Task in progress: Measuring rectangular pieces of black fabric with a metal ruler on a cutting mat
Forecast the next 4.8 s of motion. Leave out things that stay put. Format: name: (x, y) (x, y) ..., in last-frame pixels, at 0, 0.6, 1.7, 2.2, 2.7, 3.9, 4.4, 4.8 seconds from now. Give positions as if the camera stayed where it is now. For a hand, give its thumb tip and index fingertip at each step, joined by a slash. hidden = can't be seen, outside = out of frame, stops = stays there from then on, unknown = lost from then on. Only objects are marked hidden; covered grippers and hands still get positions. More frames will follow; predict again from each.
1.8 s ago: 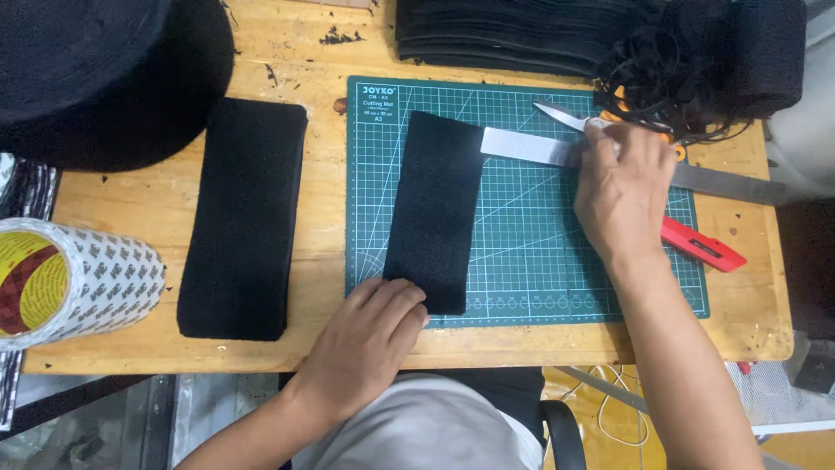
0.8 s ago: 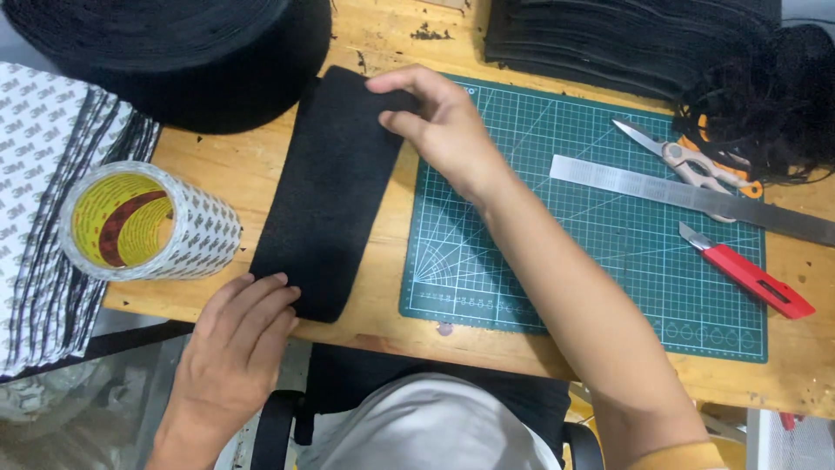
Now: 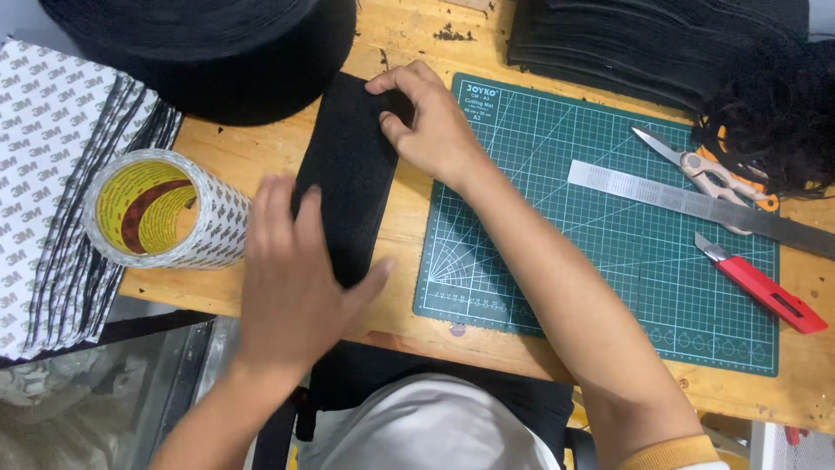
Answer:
black rectangular fabric piece: hidden hidden hidden hidden hidden hidden (599, 224) (550, 259)
left hand: (388, 261)/(313, 195) (380, 222)/(329, 159) (497, 277)/(478, 240) stops

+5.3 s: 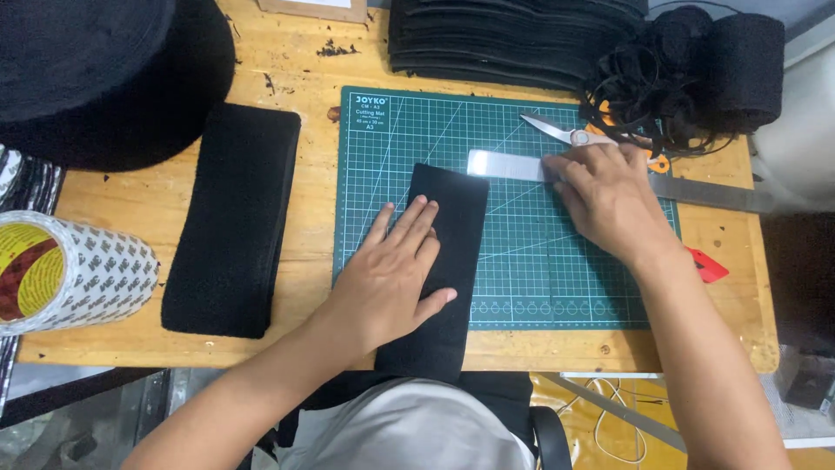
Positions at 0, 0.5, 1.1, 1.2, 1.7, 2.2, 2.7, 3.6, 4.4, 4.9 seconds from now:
long metal ruler: (616, 181) (621, 179) (584, 235) (572, 235) (589, 231) (608, 219) (592, 242) (579, 245) (565, 235) (567, 238)
left hand: (453, 294)/(432, 241) (454, 305)/(444, 238) (460, 310)/(425, 247) (460, 310)/(425, 247) (459, 311)/(425, 248) (459, 310)/(423, 246) (449, 300)/(422, 244) stops
right hand: (559, 185)/(553, 172) (570, 180)/(552, 149) (512, 243)/(484, 213) (509, 243)/(481, 213) (526, 237)/(495, 206) (557, 206)/(514, 179) (495, 247)/(476, 210) (494, 253)/(472, 219) (498, 239)/(494, 212) (500, 241)/(493, 213)

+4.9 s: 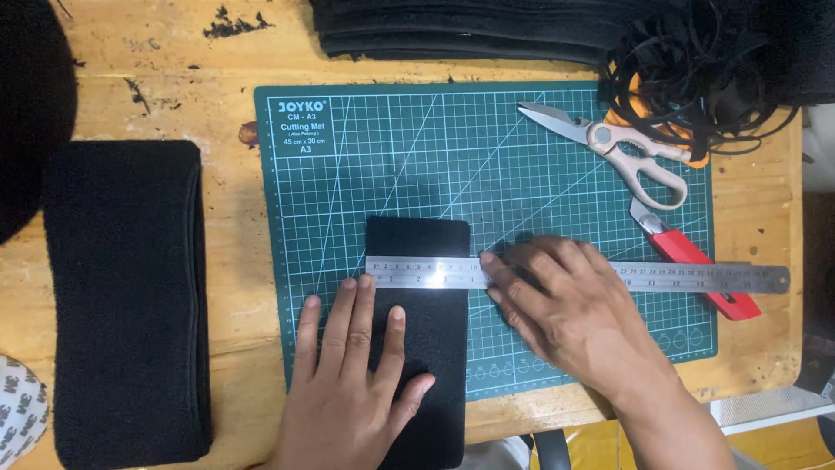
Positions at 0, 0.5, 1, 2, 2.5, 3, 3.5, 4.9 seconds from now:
black rectangular fabric piece: (415, 343) (415, 343) (415, 343) (415, 343) (415, 343) (415, 343) (415, 343) (397, 238)
left hand: (436, 375)/(402, 312) (437, 376)/(402, 313) (437, 376)/(403, 312) (437, 376)/(403, 312) (433, 377)/(399, 313) (432, 376)/(401, 312) (433, 375)/(401, 312) (408, 280)/(363, 208)
right hand: (493, 293)/(483, 260) (493, 294)/(482, 259) (495, 294)/(483, 262) (497, 294)/(481, 260) (493, 297)/(478, 258) (493, 295)/(479, 259) (495, 294)/(481, 261) (524, 280)/(516, 245)

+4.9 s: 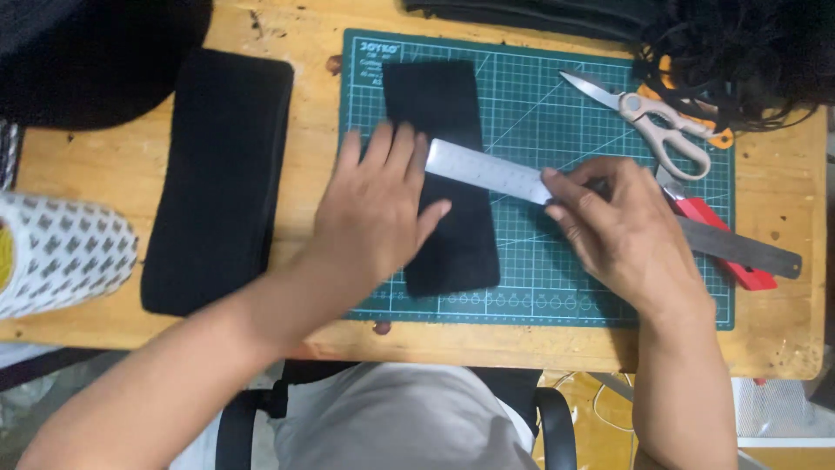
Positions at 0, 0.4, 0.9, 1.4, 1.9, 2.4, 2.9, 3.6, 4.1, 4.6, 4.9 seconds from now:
black rectangular fabric piece: (441, 178) (442, 168) (452, 163) stops
long metal ruler: (613, 210) (617, 218) (619, 261) (598, 266) (594, 263) (595, 265) (586, 262) (591, 261) (591, 261) (594, 259) (636, 244)
left hand: (449, 203)/(420, 136) (445, 323)/(437, 267) (451, 337)/(424, 264) (445, 346)/(414, 274) (441, 344)/(415, 277) (439, 342)/(415, 277) (441, 340)/(417, 277) (442, 339)/(420, 277) (443, 337)/(421, 276) (439, 337)/(419, 277) (441, 346)/(420, 278)
right hand: (553, 210)/(549, 172) (553, 212)/(548, 178) (536, 263)/(523, 224) (524, 282)/(506, 246) (524, 283)/(502, 249) (521, 283)/(502, 249) (516, 281)/(502, 246) (518, 276)/(503, 243) (517, 277)/(503, 244) (525, 273)/(514, 237) (550, 246)/(539, 214)

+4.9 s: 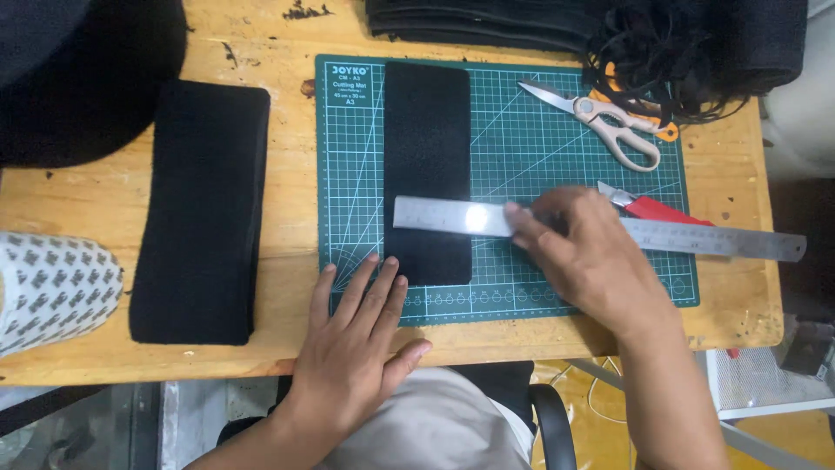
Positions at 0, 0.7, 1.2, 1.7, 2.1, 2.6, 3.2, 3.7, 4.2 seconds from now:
black rectangular fabric piece: (428, 174) (427, 173) (427, 196) (413, 194) stops
long metal ruler: (599, 230) (601, 228) (542, 268) (463, 269) (459, 259) (456, 258) (467, 254) stops
left hand: (431, 344)/(405, 281) (415, 247)/(413, 179) (422, 236)/(416, 171) (428, 214)/(427, 143) (437, 170)/(440, 135) (440, 179)/(445, 127) (454, 180)/(460, 124) (456, 186)/(457, 123) (460, 187)/(466, 123)
right hand: (523, 240)/(510, 209) (569, 219)/(581, 170) (509, 215)/(524, 193) (440, 172)/(460, 159) (438, 184)/(465, 156) (445, 365)/(471, 308) (457, 352)/(486, 295) (444, 351)/(479, 292) (447, 347)/(469, 298)

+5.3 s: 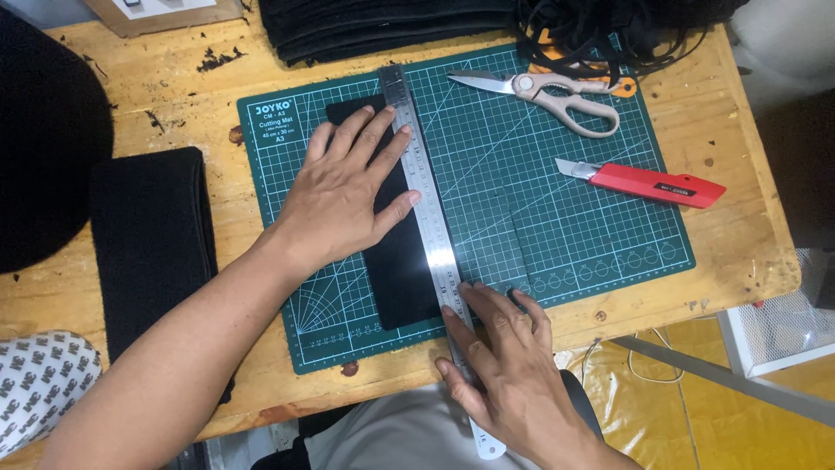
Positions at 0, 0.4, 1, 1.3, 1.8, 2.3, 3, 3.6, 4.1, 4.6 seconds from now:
left hand: (416, 195)/(408, 129) (416, 195)/(408, 128) (417, 195)/(406, 128) (418, 196)/(407, 128) (431, 199)/(407, 125) stops
right hand: (441, 361)/(444, 314) (440, 361)/(445, 314) (438, 366)/(448, 317) (441, 374)/(456, 322) stops

